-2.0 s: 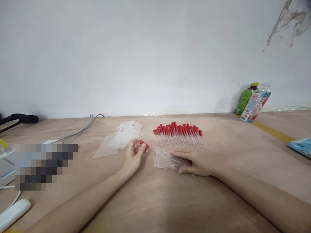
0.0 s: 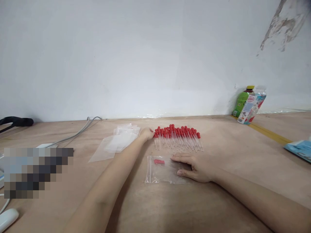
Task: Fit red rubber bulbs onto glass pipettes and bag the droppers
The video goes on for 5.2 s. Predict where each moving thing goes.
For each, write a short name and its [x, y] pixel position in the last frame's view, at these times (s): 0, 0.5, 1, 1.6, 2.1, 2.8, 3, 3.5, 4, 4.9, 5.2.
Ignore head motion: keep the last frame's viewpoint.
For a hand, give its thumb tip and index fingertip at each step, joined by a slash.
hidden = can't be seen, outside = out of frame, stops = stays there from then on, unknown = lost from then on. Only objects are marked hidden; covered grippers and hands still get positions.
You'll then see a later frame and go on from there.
glass dropper with red bulb: [156, 140] [136, 145] [142, 162] [166, 170] [168, 165] stops
glass dropper with red bulb: hidden hidden hidden hidden [155, 140] [147, 137] [133, 149] [151, 165] [168, 169] stops
glass dropper with red bulb: hidden hidden hidden hidden hidden hidden hidden hidden hidden [148, 140] [132, 157]
left hand: [154, 132]/[153, 132] [133, 134]/[131, 132] [139, 153]/[135, 152] [156, 169]/[149, 165] [153, 137]/[151, 137] [144, 126]/[143, 131] [128, 136]/[127, 140] [143, 160]/[140, 160] [157, 173]/[150, 164] [146, 129]/[145, 130] [126, 145]/[125, 144]

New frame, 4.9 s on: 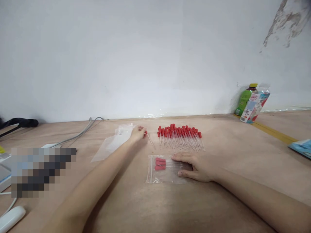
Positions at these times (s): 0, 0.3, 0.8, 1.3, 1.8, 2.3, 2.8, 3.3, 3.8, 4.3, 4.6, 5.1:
glass dropper with red bulb: [149, 139] [133, 157] [150, 169] [155, 170] [168, 173] stops
glass dropper with red bulb: hidden hidden hidden hidden hidden hidden [160, 137] [133, 150] [150, 167] [155, 171] [158, 172] [156, 172]
left hand: [147, 129]/[146, 129] [128, 145]/[126, 144] [144, 170]/[141, 166] [147, 173]/[145, 171] [159, 178]/[151, 166] [152, 156]/[150, 152] [159, 133]/[158, 134] [127, 140]/[125, 139] [141, 166]/[140, 163] [146, 172]/[146, 169] [150, 173]/[150, 171] [148, 171]/[149, 170]
right hand: [181, 175]/[172, 158] [180, 175]/[172, 158] [180, 175]/[172, 158] [182, 183]/[172, 158] [181, 183]/[171, 159] [180, 181]/[170, 158] [180, 181]/[170, 159] [180, 180]/[170, 158] [180, 181]/[170, 159] [180, 182]/[170, 159] [180, 183]/[170, 159] [183, 187]/[170, 160]

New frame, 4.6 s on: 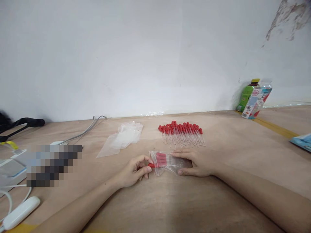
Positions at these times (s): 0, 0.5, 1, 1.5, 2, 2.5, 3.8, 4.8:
clear zip bag: [169, 163] [168, 164] [167, 165] [167, 167] [164, 170] [142, 168] [147, 135] [147, 135]
glass dropper with red bulb: [169, 158] [169, 158] [169, 158] [169, 158] [166, 164] hidden hidden hidden
glass dropper with red bulb: [170, 161] [170, 161] [170, 161] [170, 161] [166, 167] hidden hidden hidden
glass dropper with red bulb: [170, 164] [170, 164] [170, 164] [170, 164] [166, 171] hidden hidden hidden
glass dropper with red bulb: [160, 166] [158, 167] [164, 171] [168, 172] [167, 175] hidden hidden hidden
left hand: [153, 167]/[153, 165] [150, 165]/[151, 165] [152, 167]/[152, 169] [153, 171]/[148, 167] [158, 163]/[159, 154] [142, 181]/[147, 165] [114, 143]/[114, 144] unknown
right hand: [181, 176]/[172, 154] [184, 180]/[171, 156] [184, 182]/[170, 157] [184, 182]/[171, 157] [185, 183]/[169, 159] [181, 164]/[172, 154] [180, 165]/[173, 154] [158, 126]/[161, 127]

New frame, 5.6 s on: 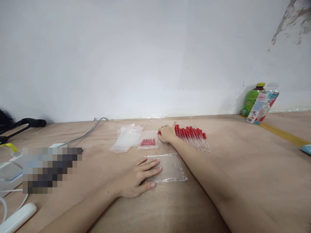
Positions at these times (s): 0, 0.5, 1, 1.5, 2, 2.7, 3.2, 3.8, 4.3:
clear zip bag: hidden [165, 168] [171, 168] [169, 169] [169, 169] [170, 171] stops
glass dropper with red bulb: hidden [172, 132] [199, 148] [201, 153] [194, 162] [176, 171] [174, 173] [172, 176] [172, 176]
glass dropper with red bulb: hidden [174, 132] [197, 151] [200, 162] hidden hidden hidden [201, 160] [202, 165]
right hand: [159, 134]/[159, 134] [171, 120]/[171, 120] [202, 142]/[203, 141] [212, 145]/[211, 145] [205, 165]/[204, 161] [187, 174]/[187, 173] unknown

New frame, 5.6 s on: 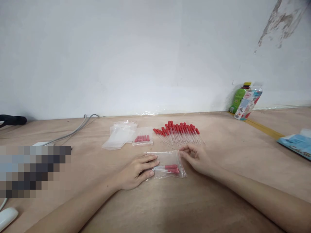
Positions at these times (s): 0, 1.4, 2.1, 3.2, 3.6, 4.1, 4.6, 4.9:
glass dropper with red bulb: hidden [187, 147] [164, 164] stops
glass dropper with red bulb: hidden hidden hidden [174, 128] [194, 143] [175, 154] [162, 159] [162, 161]
left hand: [152, 174]/[161, 162] [152, 175]/[161, 161] [153, 175]/[160, 156] [154, 176]/[161, 160] [153, 175]/[162, 161] [153, 175]/[159, 154] [153, 175]/[159, 154] [154, 176]/[160, 158]
right hand: [181, 153]/[178, 153] [194, 137]/[195, 138] [178, 160]/[179, 163] [174, 117]/[174, 118] [200, 130]/[200, 131] [183, 154]/[183, 152] [176, 156]/[177, 158] [179, 139]/[178, 140]

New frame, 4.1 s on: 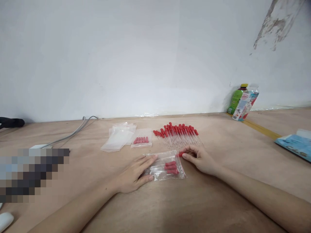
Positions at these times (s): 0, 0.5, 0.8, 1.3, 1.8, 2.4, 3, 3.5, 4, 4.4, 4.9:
clear zip bag: [164, 166] [164, 165] [164, 166] [165, 166] [166, 167] [165, 167] [165, 167] [165, 167] [166, 168] [165, 170] [156, 171]
glass dropper with red bulb: [174, 156] [162, 161] [161, 163] [161, 163] [161, 163] [161, 163] [161, 163] [161, 163] [161, 163] [162, 164] hidden
glass dropper with red bulb: hidden hidden hidden [171, 129] [191, 139] [175, 156] [168, 159] [163, 161] [162, 160] [162, 161] hidden
right hand: [183, 155]/[182, 154] [175, 157]/[176, 160] [178, 141]/[177, 141] [169, 122]/[171, 124] [196, 125]/[196, 130] [185, 154]/[185, 152] [181, 158]/[180, 157] [175, 159]/[174, 158] [177, 158]/[175, 162] [177, 157]/[176, 154] [170, 167]/[172, 167]

